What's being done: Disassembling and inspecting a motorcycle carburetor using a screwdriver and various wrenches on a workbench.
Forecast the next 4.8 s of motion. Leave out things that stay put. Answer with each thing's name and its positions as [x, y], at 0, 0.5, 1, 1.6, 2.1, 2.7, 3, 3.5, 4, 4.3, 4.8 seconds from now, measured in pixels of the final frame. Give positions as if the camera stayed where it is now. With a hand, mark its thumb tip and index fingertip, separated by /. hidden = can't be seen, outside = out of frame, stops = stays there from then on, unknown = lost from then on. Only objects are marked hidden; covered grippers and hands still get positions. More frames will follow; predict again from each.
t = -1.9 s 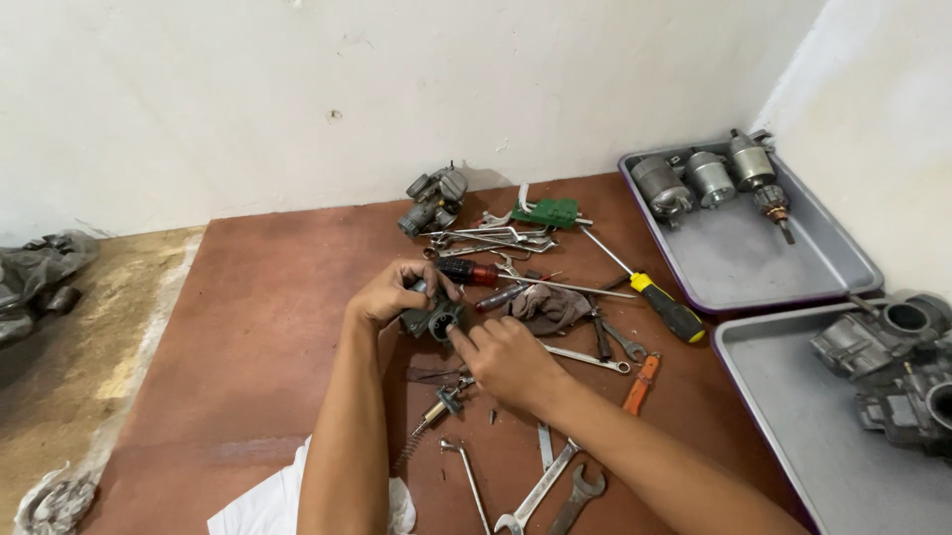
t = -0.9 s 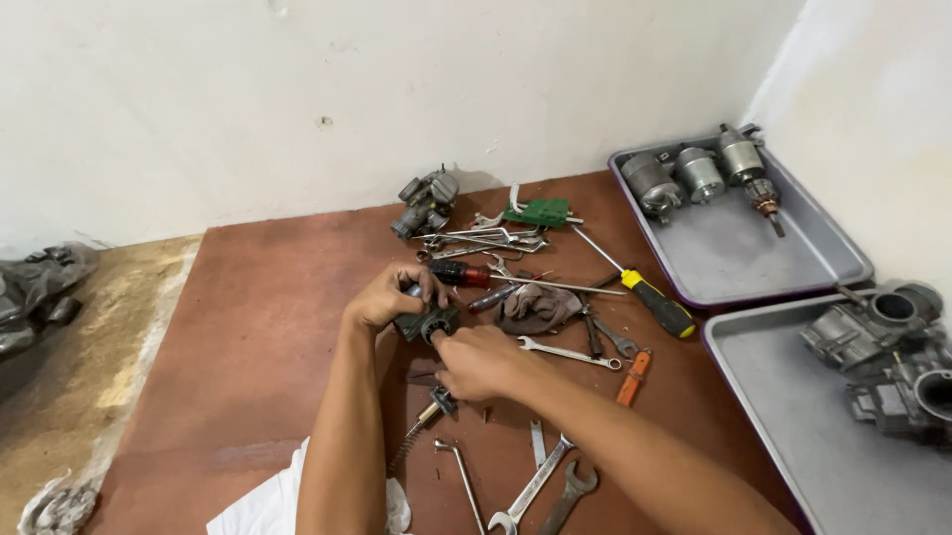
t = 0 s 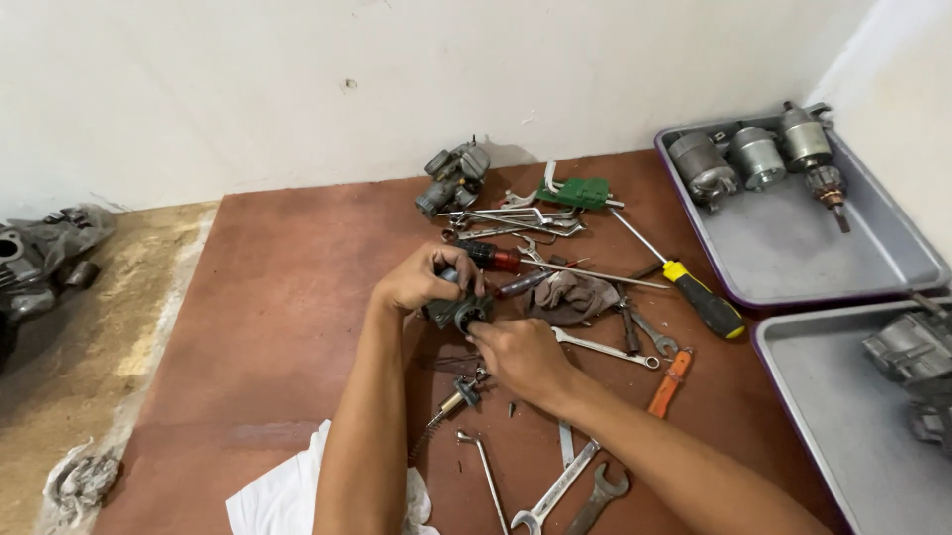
left hand: [466, 300]/[466, 291] [471, 302]/[471, 293] [471, 302]/[473, 295] [476, 305]/[481, 298] [477, 302]/[484, 295] [477, 300]/[478, 290] [477, 301]/[479, 293] stops
right hand: [482, 334]/[471, 331] [495, 345]/[482, 331] [487, 348]/[484, 348] [493, 343]/[484, 335] [485, 338]/[479, 331] [471, 336]/[471, 334] [477, 350]/[473, 345] [494, 353]/[482, 347] [497, 356]/[484, 352] [499, 353]/[489, 349] [496, 347]/[498, 346]

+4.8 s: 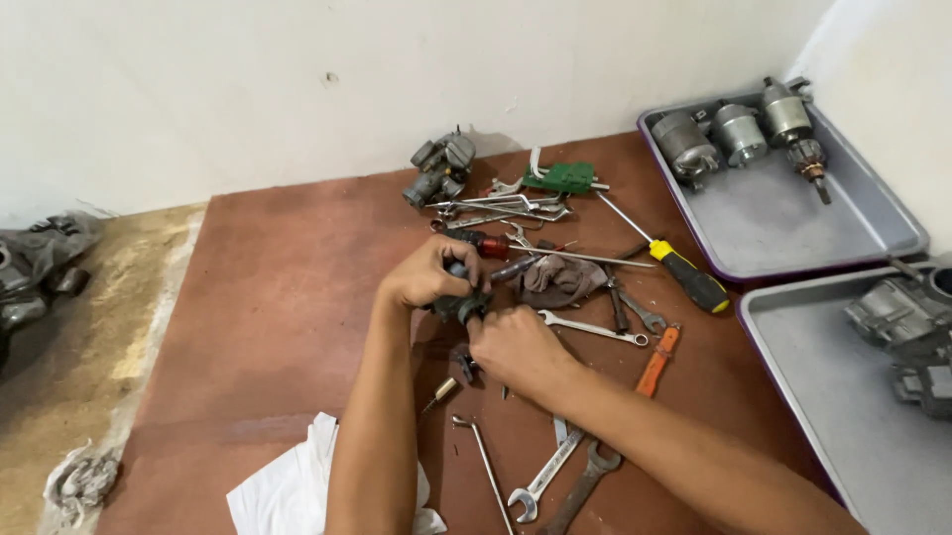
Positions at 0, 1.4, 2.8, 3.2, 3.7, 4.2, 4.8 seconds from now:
right hand: [489, 338]/[490, 337] [477, 388]/[491, 383] [452, 376]/[458, 381] [456, 373]/[463, 376] [458, 409]/[480, 386] [461, 441]/[500, 397] [445, 426]/[475, 383]

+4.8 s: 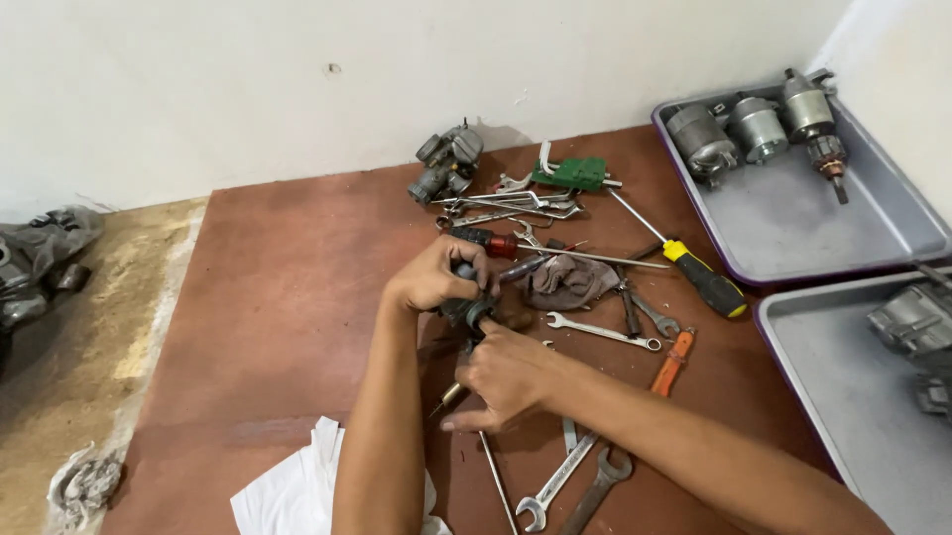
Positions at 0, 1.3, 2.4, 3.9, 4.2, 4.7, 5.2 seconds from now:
left hand: [483, 296]/[489, 290] [483, 298]/[490, 295] [496, 300]/[504, 293] [500, 304]/[510, 296] [500, 303]/[509, 295] [498, 301]/[506, 294] [490, 293]/[494, 283]
right hand: [454, 434]/[485, 388] [458, 414]/[487, 389] [482, 409]/[488, 388] [502, 341]/[494, 338] [498, 338]/[491, 336] [508, 332]/[501, 331] [507, 345]/[504, 339]

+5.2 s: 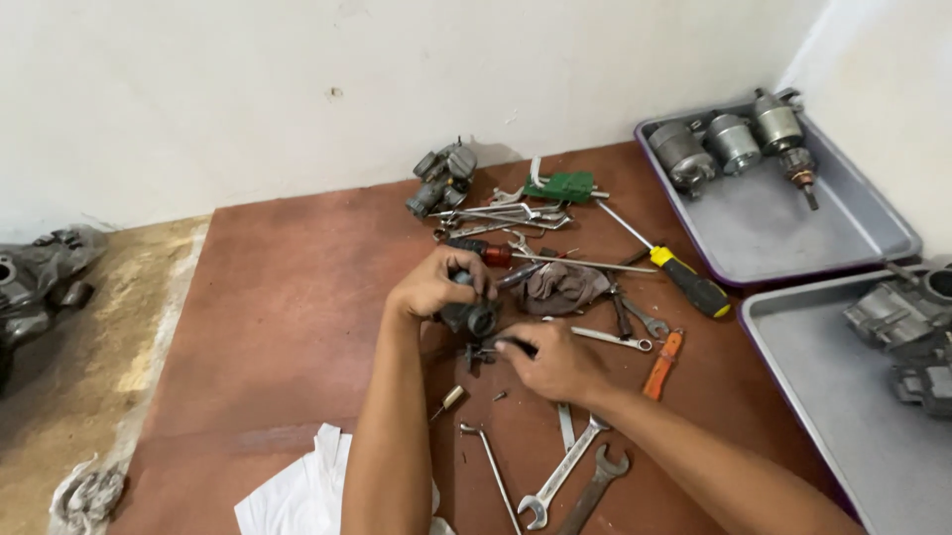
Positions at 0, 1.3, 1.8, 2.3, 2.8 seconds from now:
small dark sandpaper piece: [518, 345] [453, 377] [492, 297] [499, 299] [496, 311]
left hand: [483, 303]/[487, 293] [460, 296]/[446, 283] [462, 295]/[449, 281] [465, 294]/[453, 281] [459, 284]/[449, 272]
right hand: [501, 352]/[498, 346] [445, 384]/[445, 381] [503, 298]/[501, 307] [506, 294]/[498, 299] [496, 320]/[484, 321]

